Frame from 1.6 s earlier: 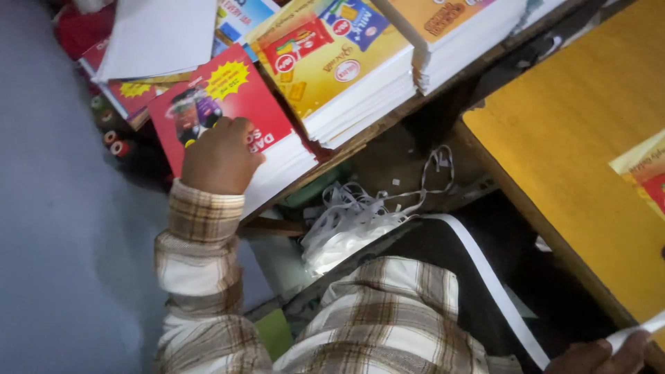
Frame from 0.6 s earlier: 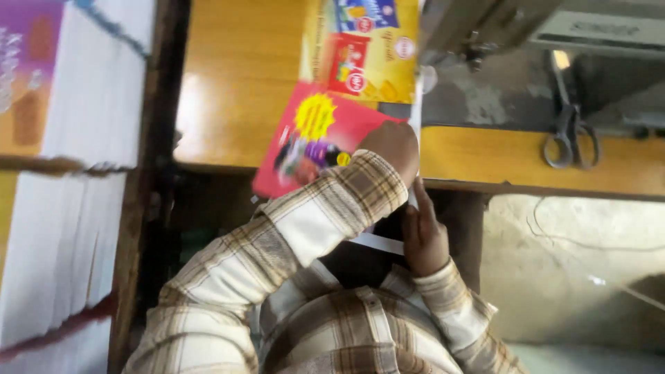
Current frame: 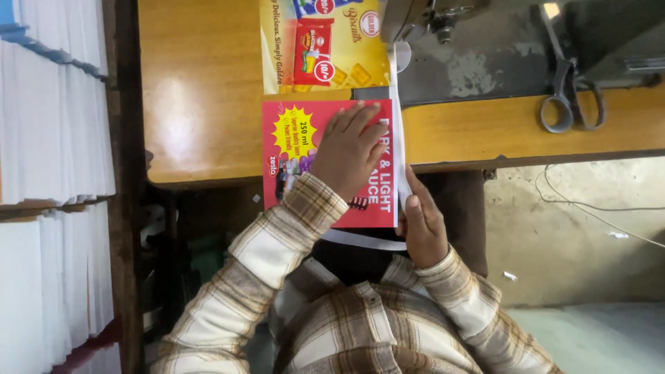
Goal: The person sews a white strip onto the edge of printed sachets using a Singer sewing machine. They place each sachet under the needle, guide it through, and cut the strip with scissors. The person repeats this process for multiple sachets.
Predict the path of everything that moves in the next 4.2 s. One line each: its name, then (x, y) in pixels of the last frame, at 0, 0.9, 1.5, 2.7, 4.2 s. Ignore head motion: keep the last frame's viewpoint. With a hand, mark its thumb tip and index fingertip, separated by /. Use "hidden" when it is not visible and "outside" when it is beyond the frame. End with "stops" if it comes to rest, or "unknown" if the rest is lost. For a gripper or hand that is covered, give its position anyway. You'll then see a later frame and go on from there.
red soy sauce printed sheet: (328, 163) (330, 162) (331, 164) (330, 122) (328, 86)
long white strip: (401, 166) (399, 164) (398, 162) (399, 133) (397, 131)
left hand: (383, 145)/(384, 126) (392, 135)/(404, 102) (407, 156)/(394, 124) (407, 113)/(394, 78) (398, 156)/(400, 140)
right hand: (414, 197)/(407, 170) (400, 206)/(407, 174) (395, 203)/(393, 171) (402, 176)/(404, 146) (407, 184)/(398, 152)

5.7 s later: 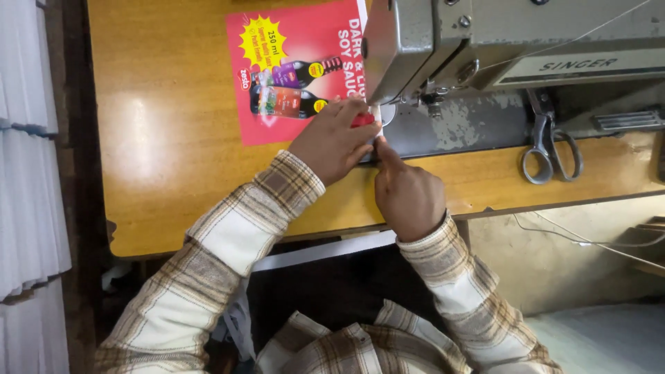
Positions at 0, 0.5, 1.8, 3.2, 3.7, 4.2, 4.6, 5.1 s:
red soy sauce printed sheet: (301, 71) (299, 74) outside stops
long white strip: (379, 135) (388, 169) (390, 202) (391, 203) (388, 201) (390, 180) (389, 178) (393, 202)
left hand: (375, 147)/(377, 131) (375, 150)/(386, 142) (407, 214)/(388, 180) (409, 226)/(392, 195) (403, 212)/(390, 186) (399, 188)/(390, 167) (396, 171)/(386, 153) (394, 187)/(386, 175)
right hand: (387, 170)/(381, 142) (396, 188)/(390, 156) (400, 266)/(391, 233) (401, 267)/(392, 237) (400, 257)/(391, 226) (400, 233)/(394, 203) (396, 229)/(389, 195) (403, 260)/(402, 228)

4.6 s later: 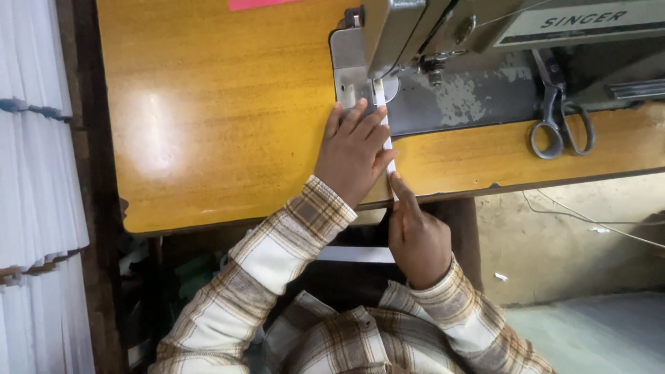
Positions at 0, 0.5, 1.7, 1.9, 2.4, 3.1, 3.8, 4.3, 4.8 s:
long white strip: (390, 156) (393, 180) (392, 177) (392, 180) (394, 179) (390, 179) (389, 178) (386, 171) (383, 155)
left hand: (397, 149)/(386, 131) (395, 165)/(387, 152) (386, 170)/(391, 156) (397, 175)/(383, 170) (397, 184)/(383, 173) (406, 196)/(387, 173) (404, 196)/(387, 160) (402, 189)/(384, 156) (393, 167)/(382, 132)
right hand: (396, 206)/(388, 172) (404, 238)/(403, 205) (401, 243)/(403, 206) (402, 244)/(400, 207) (404, 243)/(397, 211) (399, 243)/(392, 211) (400, 245)/(391, 210) (396, 234)/(388, 201) (396, 214)/(390, 182)

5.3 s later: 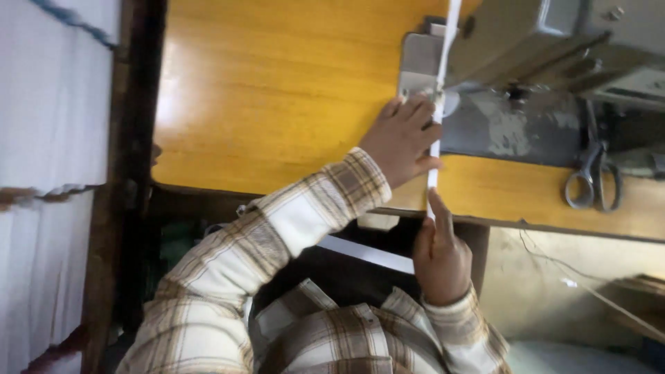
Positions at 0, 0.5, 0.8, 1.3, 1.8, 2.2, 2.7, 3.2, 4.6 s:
long white strip: (433, 177) (439, 149) (433, 138) (438, 159) (438, 155) (435, 153) (438, 149) (425, 161) (441, 214)
metal scissors with grey handles: (593, 161) (597, 160) (610, 159) (587, 167) (533, 131) (537, 131) (525, 125) (579, 148) (587, 149)
left hand: (440, 165)/(436, 137) outside (457, 34)/(450, 42) (474, 50)/(453, 49) (467, 51)/(453, 46) (462, 65)/(452, 39) (474, 42)/(461, 47) (437, 60)/(425, 61) (416, 350)/(412, 347)
right hand: (429, 223)/(434, 194) (577, 182)/(591, 178) (585, 187)/(601, 179) (557, 186)/(569, 218) (500, 156)/(519, 126) (507, 151)/(530, 112) (517, 129)/(536, 128) (564, 184)/(575, 176) (439, 223)/(433, 188)

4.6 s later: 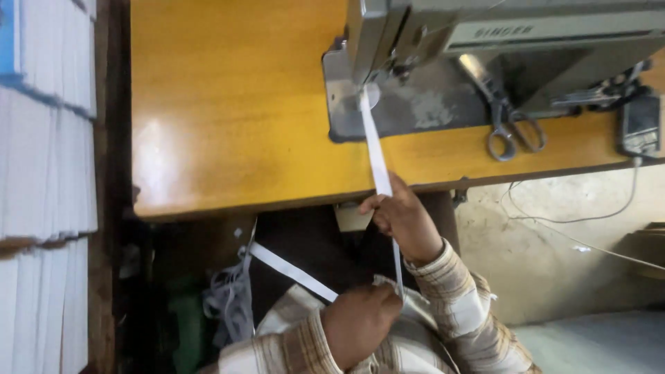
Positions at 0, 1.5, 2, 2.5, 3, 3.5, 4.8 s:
long white strip: (383, 187) (374, 175) (372, 163) (368, 149) (371, 160) (373, 165) (380, 157)
left hand: (394, 315)/(391, 313) (384, 169)/(371, 147) (383, 179)/(371, 152) (381, 157)/(368, 135) (375, 144)/(368, 127) (376, 150)/(370, 135) (204, 26)/outside
right hand: (379, 192)/(374, 168) (378, 213)/(376, 183) (383, 212)/(373, 186) (377, 198)/(372, 168) (380, 194)/(374, 169) (380, 192)/(378, 169) (386, 208)/(387, 178)

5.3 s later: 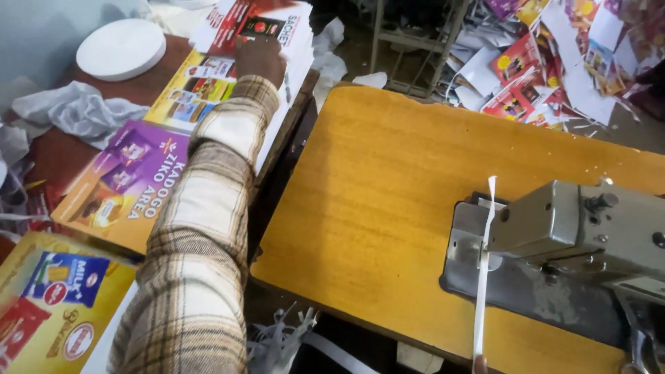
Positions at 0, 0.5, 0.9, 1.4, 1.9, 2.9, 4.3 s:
red and white tomato sachet printed sheet: (255, 26) (338, 83) (418, 294) (417, 319) (418, 291) (417, 285) (429, 221)
long white strip: (479, 321) (477, 319) (475, 329) (480, 332) (479, 356) (480, 329) (479, 290)
left hand: (281, 60)/(278, 61) (365, 91)/(362, 106) (460, 357)/(451, 366) outside (460, 339)/(478, 323) (486, 347)/(477, 314) (465, 287)/(478, 286)

